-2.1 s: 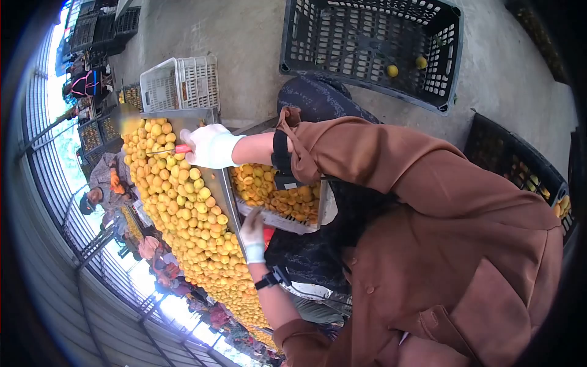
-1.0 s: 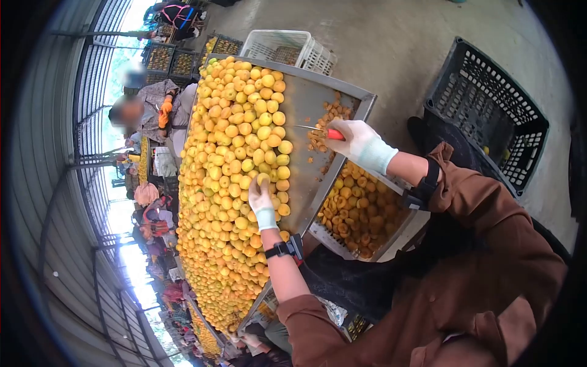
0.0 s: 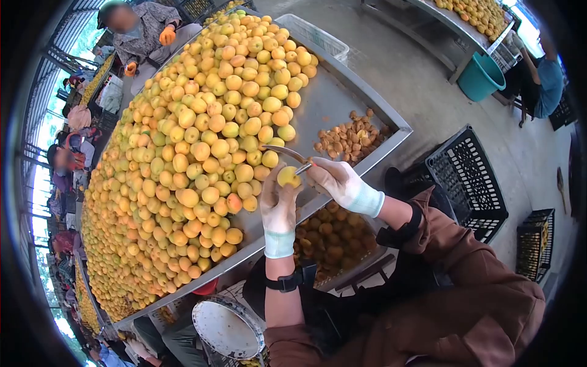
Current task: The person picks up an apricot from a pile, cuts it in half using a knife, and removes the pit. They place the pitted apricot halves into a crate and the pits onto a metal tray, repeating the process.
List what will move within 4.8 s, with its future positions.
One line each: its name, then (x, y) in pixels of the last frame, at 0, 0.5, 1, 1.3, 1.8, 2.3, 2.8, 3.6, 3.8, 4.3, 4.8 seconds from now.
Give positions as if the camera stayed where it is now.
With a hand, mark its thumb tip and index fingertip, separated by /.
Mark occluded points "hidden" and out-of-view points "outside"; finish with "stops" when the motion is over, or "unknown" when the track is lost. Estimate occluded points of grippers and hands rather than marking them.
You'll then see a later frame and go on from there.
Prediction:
red-handled curved pitting knife: (305, 164) (306, 171) (306, 174) (307, 175) (311, 158) (309, 159) (317, 166) (312, 194) (312, 195) (304, 200) (310, 194)
yellow apricot: (288, 177) (289, 179) (293, 180) (292, 179) (271, 200) (279, 191) (279, 186) (265, 188) (265, 189) (277, 192) (283, 185)
left hand: (289, 184)/(282, 165) (294, 186)/(281, 169) (300, 186)/(290, 169) (298, 185)/(284, 169) (270, 207)/(262, 187) (282, 200)/(272, 183) (281, 191)/(270, 177) (280, 193)/(257, 180) (277, 195)/(254, 183) (271, 194)/(277, 186) (286, 192)/(277, 178)
right hand: (313, 173)/(306, 170) (310, 181)/(310, 174) (313, 174)/(325, 198) (313, 166)/(323, 192) (306, 169)/(308, 171) (302, 175)/(301, 172) (313, 180)/(311, 173) (311, 206)/(323, 196) (309, 207)/(321, 196) (300, 211)/(312, 201) (306, 206)/(320, 196)

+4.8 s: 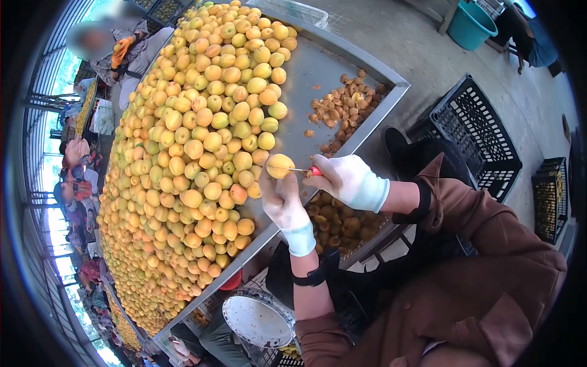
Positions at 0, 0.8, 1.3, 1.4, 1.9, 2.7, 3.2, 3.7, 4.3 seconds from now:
red-handled curved pitting knife: (310, 171) (302, 172) (305, 176) (304, 174) (307, 172) (305, 174) (306, 177) (307, 173) (318, 156)
left hand: (284, 173)/(273, 160) (283, 171)/(275, 158) (273, 175)/(290, 164) (275, 172)/(290, 164) (276, 170)/(289, 165) (265, 178)/(280, 169) (272, 173)/(290, 165) (284, 169)/(291, 167) (283, 170)/(273, 160)
right hand: (308, 184)/(322, 171) (303, 183)/(315, 173) (307, 185)/(315, 171) (306, 186)/(315, 174) (307, 182)/(311, 179) (307, 186)/(321, 174) (307, 186)/(321, 174) (313, 184)/(304, 184) (317, 169)/(320, 164)

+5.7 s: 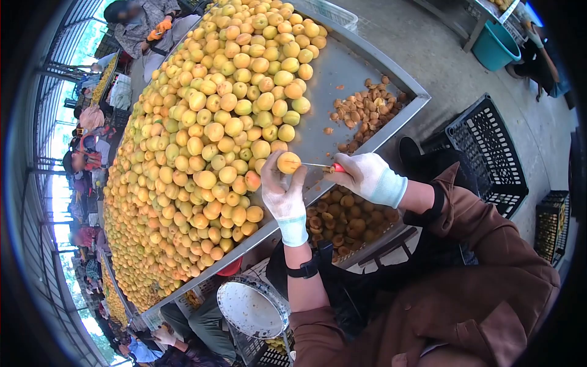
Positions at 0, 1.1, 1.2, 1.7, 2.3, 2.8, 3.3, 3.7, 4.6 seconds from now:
red-handled curved pitting knife: (331, 168) (330, 169) (329, 169) (324, 171) (335, 141) (337, 147) (351, 128) (368, 124) (370, 148)
yellow apricot: (289, 162) (301, 161) (303, 162) (305, 160) (331, 161) (334, 166) (303, 164) (295, 168) (313, 174)
left hand: (303, 168)/(279, 153) (314, 168)/(291, 151) (313, 167)/(294, 152) (302, 162)/(296, 151) (343, 170)/(317, 149) (343, 172)/(325, 155) (286, 165)/(296, 148) (281, 167)/(290, 152) (307, 169)/(310, 163)
right hand: (330, 179)/(345, 168) (327, 178)/(342, 169) (327, 178)/(342, 169) (322, 185)/(320, 184) (332, 166)/(324, 150) (336, 166)/(330, 162) (340, 139)/(336, 149) (351, 139)/(346, 147) (343, 167)/(338, 160)

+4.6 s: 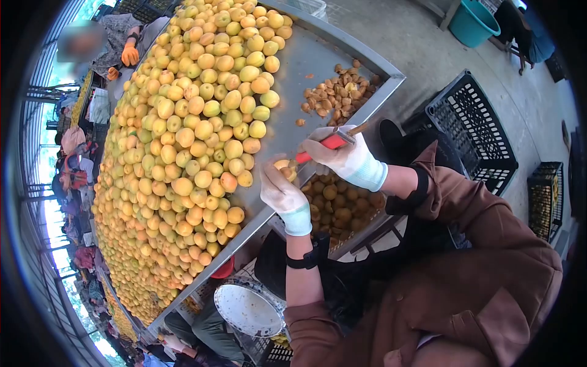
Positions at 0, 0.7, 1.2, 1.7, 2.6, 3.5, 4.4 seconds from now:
red-handled curved pitting knife: (341, 137) (338, 119) (337, 118) (339, 120) (333, 122) (380, 88) (344, 85)
yellow apricot: (285, 170) (289, 169) (286, 169) (285, 168) (282, 165) (300, 148) hidden
left hand: (278, 165)/(281, 159) (277, 161)/(288, 158) (265, 160)/(290, 157) (269, 160)/(287, 156) (258, 155)/(279, 149) (296, 140)/(304, 145) (249, 190)/(236, 183)
right hand: (314, 160)/(308, 153) (310, 133)/(309, 142) (309, 132)/(307, 141) (312, 132)/(307, 142) (305, 131)/(300, 141) (349, 85)/(339, 93) (343, 95)/(339, 96)

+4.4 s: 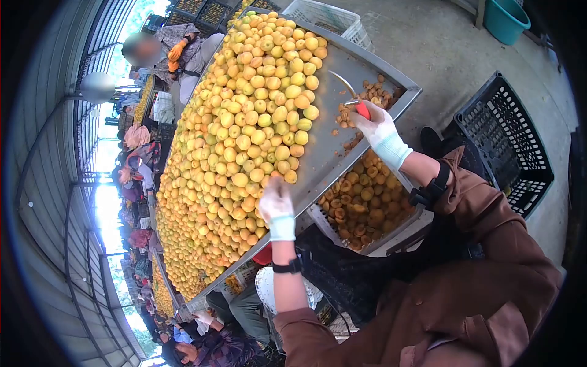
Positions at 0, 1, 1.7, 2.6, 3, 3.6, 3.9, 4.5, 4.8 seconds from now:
red-handled curved pitting knife: (357, 104) (331, 145) (326, 159) (321, 164) (322, 164) (321, 165) (325, 163) (325, 160) (324, 167)
orange-red apricot: hidden (290, 156) (285, 166) (301, 160) (306, 161) (307, 163) (305, 161) (311, 158) (296, 162)
left hand: (288, 184)/(279, 179) (288, 161)/(282, 146) (283, 172)/(279, 154) (289, 167)/(304, 150) (294, 165)/(305, 155) (298, 160)/(314, 157) (290, 164)/(308, 154) (303, 161)/(308, 153) (287, 166)/(296, 155)
right hand: (354, 112)/(355, 112) (331, 155)/(336, 148) (326, 170)/(336, 160) (319, 172)/(329, 165) (319, 172)/(331, 164) (319, 173)/(331, 164) (324, 172)/(337, 164) (323, 169)/(335, 162) (322, 175)/(336, 169)

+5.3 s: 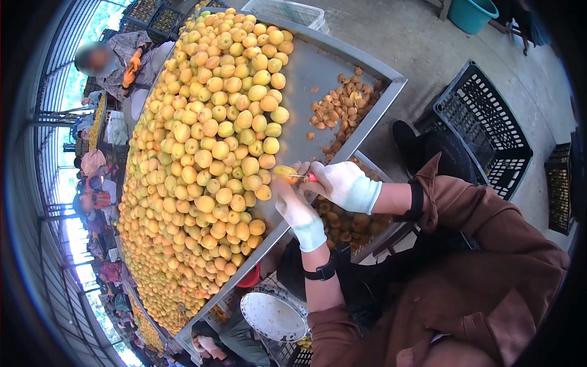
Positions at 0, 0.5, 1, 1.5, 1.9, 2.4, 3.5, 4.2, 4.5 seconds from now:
red-handled curved pitting knife: (306, 177) (312, 166) (350, 84) (366, 74) (360, 110) (343, 141) (342, 129) (354, 118) (362, 98)
orange-red apricot: (285, 174) (321, 139) (321, 139) (325, 138) (296, 141) (288, 153) (295, 156) (315, 151) (316, 155)
orange apricot half: hidden (278, 181) (357, 210) hidden hidden hidden hidden hidden hidden
left hand: (274, 180)/(293, 167) (270, 183)/(286, 168) (303, 185)/(297, 178) (326, 140)/(311, 138) (288, 144)/(286, 132) (280, 157)/(281, 144) (287, 159)/(287, 150) (308, 145)/(311, 145) (313, 140)/(308, 140)
right hand: (305, 186)/(320, 176) (312, 176)/(312, 176) (341, 97)/(341, 111) (353, 83)/(352, 91) (339, 121)/(334, 115) (323, 148)/(315, 141) (321, 135)/(319, 135) (332, 120)/(331, 121) (336, 111)/(339, 108)

